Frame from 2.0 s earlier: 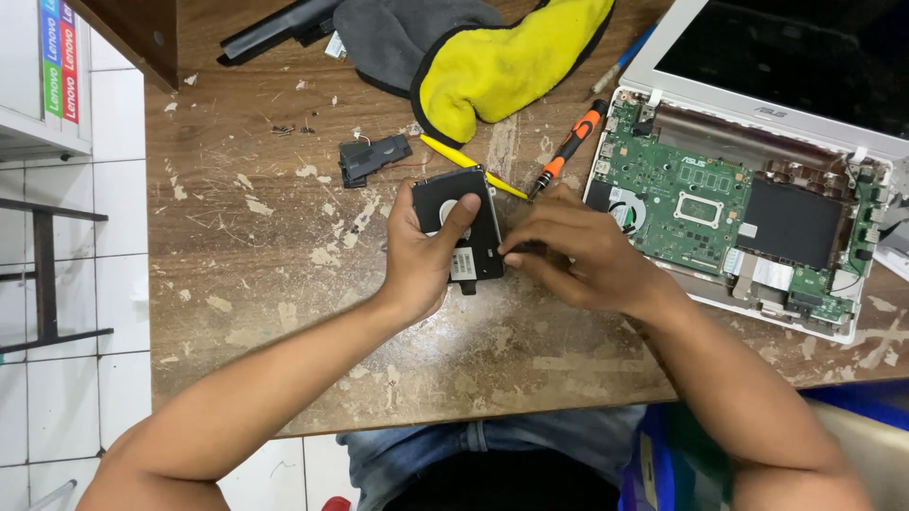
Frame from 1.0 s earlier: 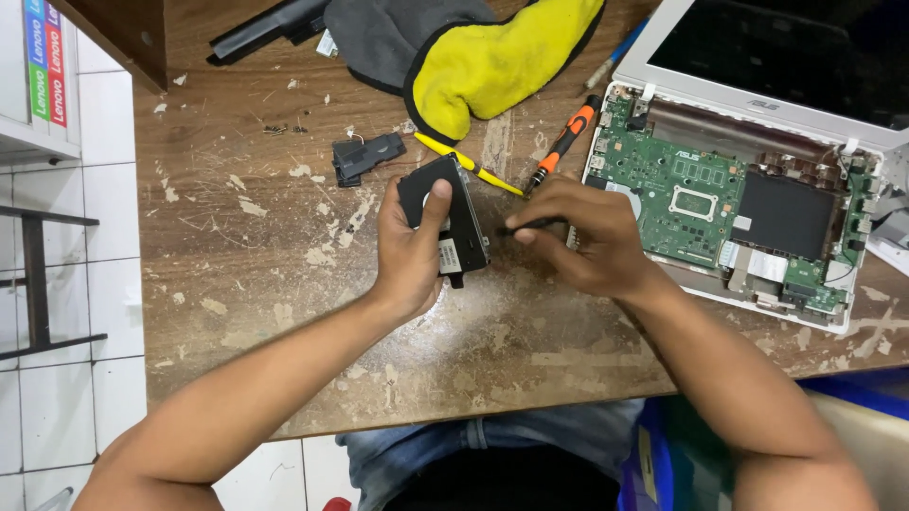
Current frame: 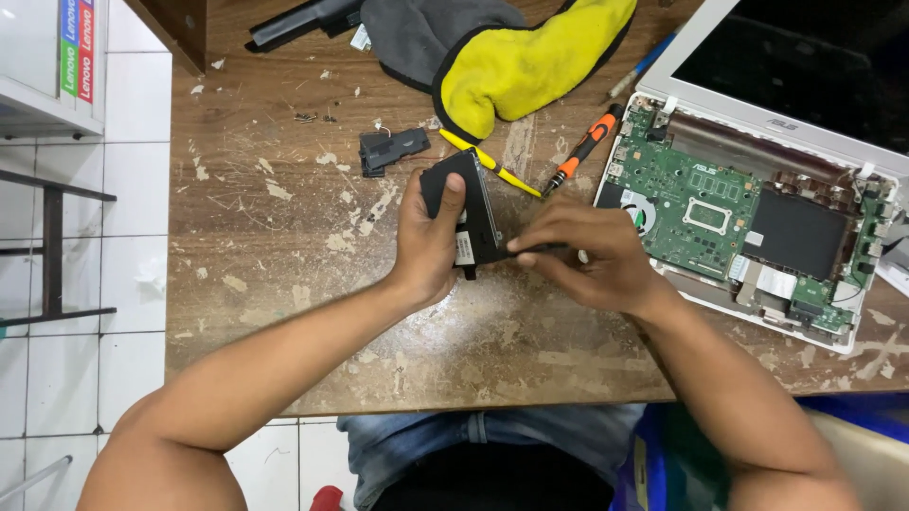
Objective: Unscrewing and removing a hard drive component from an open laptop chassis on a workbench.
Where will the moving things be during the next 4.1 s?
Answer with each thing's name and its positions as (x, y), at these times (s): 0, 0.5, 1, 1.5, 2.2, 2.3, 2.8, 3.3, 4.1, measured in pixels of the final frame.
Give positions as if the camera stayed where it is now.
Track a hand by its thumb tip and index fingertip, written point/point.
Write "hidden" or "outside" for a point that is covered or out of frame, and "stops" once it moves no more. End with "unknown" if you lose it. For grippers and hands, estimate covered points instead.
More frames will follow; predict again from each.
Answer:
black laptop hard drive in metal bracket: (462, 209) (466, 218) (472, 223) (491, 244) (481, 224) (483, 224) (482, 248) (490, 242) (484, 227)
small black brush: (540, 248) (549, 225) (541, 253) (576, 191) (531, 263) (528, 270) (561, 216) (571, 201) (552, 217)
left hand: (445, 168)/(449, 182) (448, 177)/(458, 184) (467, 191)/(476, 194) (503, 211)/(503, 208) (481, 180)/(501, 203) (481, 182)/(500, 203) (493, 204)/(503, 212) (517, 214)/(506, 208) (506, 204)/(487, 189)
right hand: (520, 246)/(514, 243) (528, 237)/(519, 231) (520, 257)/(515, 254) (559, 195)/(556, 185) (504, 267)/(498, 261) (505, 270)/(498, 267) (539, 218)/(535, 208) (556, 203)/(550, 198) (528, 218)/(521, 216)

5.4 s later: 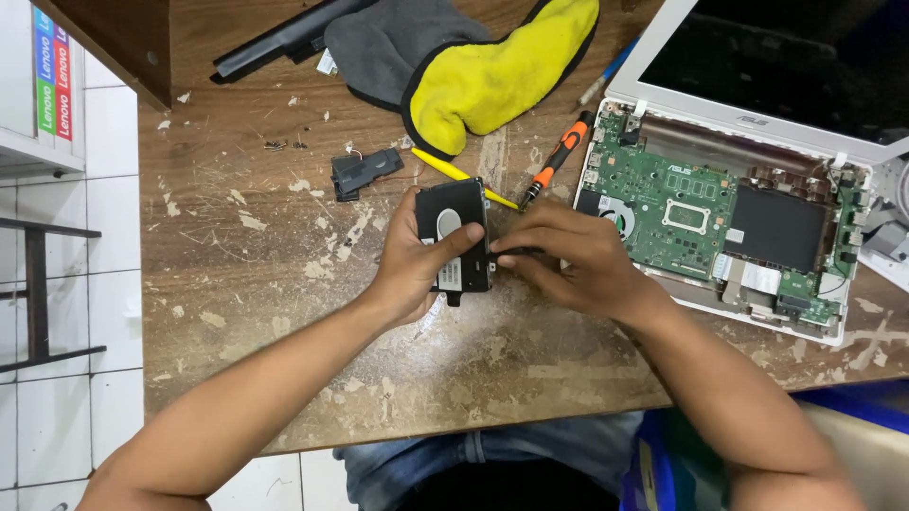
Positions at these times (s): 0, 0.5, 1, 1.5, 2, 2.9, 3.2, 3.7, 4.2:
black laptop hard drive in metal bracket: (454, 237) (466, 258) (452, 246) (460, 262) (463, 266) (465, 268) (467, 269) (484, 274) (500, 289)
small black brush: (521, 251) (541, 225) (518, 259) (521, 274) (538, 230) (538, 236) (545, 243) (548, 222) (531, 239)
left hand: (472, 219)/(450, 197) (494, 247)/(473, 213) (480, 228)/(461, 209) (486, 249)/(468, 219) (494, 256)/(478, 224) (497, 258)/(477, 226) (499, 265)/(478, 226) (512, 285)/(485, 239) (522, 301)/(502, 252)
right hand: (495, 258)/(488, 254) (516, 225)/(510, 218) (493, 264)/(486, 260) (495, 279)/(488, 277) (520, 235)/(514, 226) (523, 235)/(514, 228) (521, 237)/(517, 229) (530, 227)/(519, 225) (510, 250)/(501, 242)

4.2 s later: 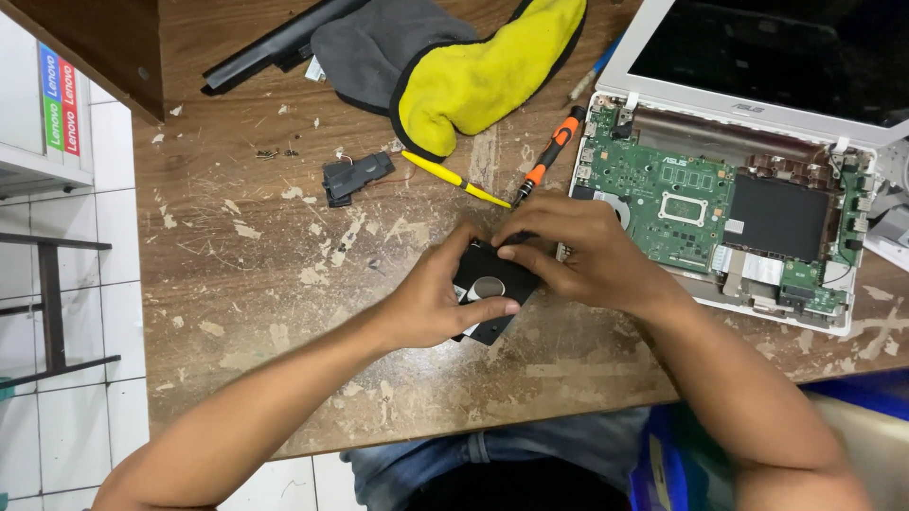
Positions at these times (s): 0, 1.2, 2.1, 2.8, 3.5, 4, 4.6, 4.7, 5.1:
black laptop hard drive in metal bracket: (493, 290) (485, 309) (488, 313) (488, 316) (469, 260) (482, 271) stops
small black brush: (520, 238) (521, 249) (526, 263) (523, 264) (554, 227) (551, 253) (539, 266) (532, 269) (518, 271)
left hand: (515, 301)/(494, 251) (513, 339)/(496, 310) (504, 341)/(477, 315) (504, 345)/(478, 313) (495, 269)/(480, 252) (498, 266)/(487, 258) stops
right hand: (499, 250)/(490, 242) (501, 256)/(488, 258) (501, 273)/(487, 269) (499, 277)/(486, 276) (536, 233)/(525, 230) (524, 260)/(518, 255) (506, 269)/(503, 268) (500, 272)/(497, 271) (484, 274)/(479, 271)

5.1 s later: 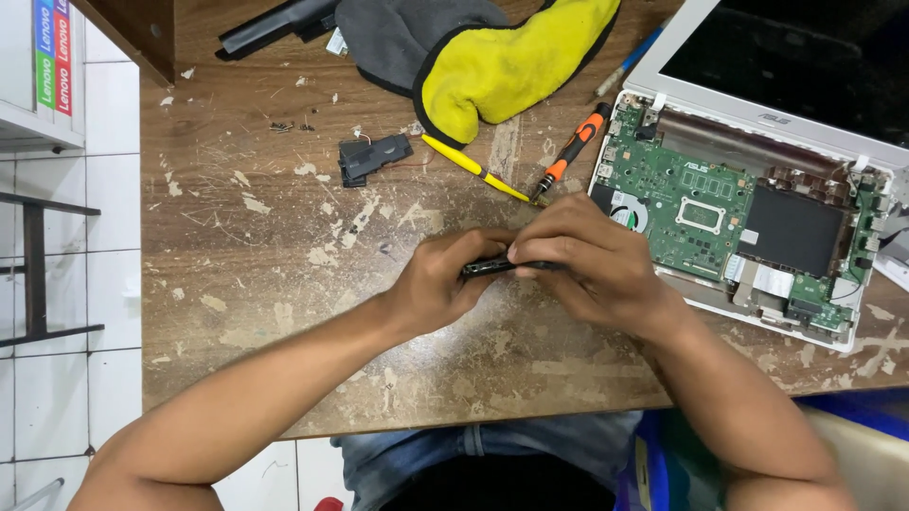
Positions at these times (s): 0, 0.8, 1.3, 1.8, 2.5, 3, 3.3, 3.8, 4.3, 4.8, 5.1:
small black brush: (544, 265) (573, 252) (551, 273) (531, 281) (533, 284) (557, 262) (534, 275) (536, 270) (560, 253) (584, 225) (577, 248)
right hand: (508, 266)/(503, 263) (538, 250)/(533, 246) (519, 268)/(512, 267) (500, 275)/(495, 272) (507, 273)/(501, 270) (523, 262)/(517, 257) (506, 269)/(499, 262) (513, 263)/(507, 257) (552, 238)/(535, 241) (556, 230)/(551, 224) (552, 253)/(541, 250)

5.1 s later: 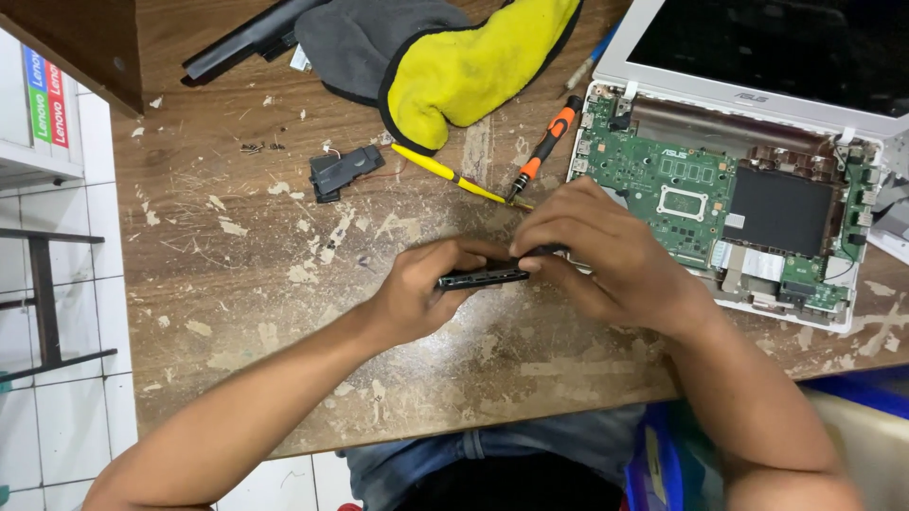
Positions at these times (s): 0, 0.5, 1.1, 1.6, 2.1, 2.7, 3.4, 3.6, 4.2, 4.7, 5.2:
black laptop hard drive in metal bracket: (481, 278) (482, 286) (473, 267) (481, 274) (474, 261) (475, 260) (463, 258) (465, 255) (472, 259) (476, 275) (466, 272)
small black brush: (545, 251) (520, 268) (545, 222) (534, 213) (537, 214) (518, 220) (515, 232) (515, 225) (519, 233) (536, 240) (530, 235)
left hand: (496, 272)/(486, 265) (496, 280)/(485, 275) (485, 271)/(476, 258) (512, 301)/(497, 226) (505, 294)/(469, 221) (503, 297)/(465, 223) (507, 280)/(471, 207) (502, 269)/(473, 201) (494, 253)/(478, 210) (510, 263)/(505, 226) (499, 259)/(500, 230)
right hand: (520, 258)/(509, 256) (496, 283)/(485, 285) (530, 232)/(516, 230) (512, 226)/(497, 234) (508, 225)/(501, 221) (495, 228)/(490, 224) (493, 244)/(492, 239) (492, 241)/(489, 237) (501, 238)/(496, 235) (508, 248)/(508, 243) (506, 247)/(498, 243)

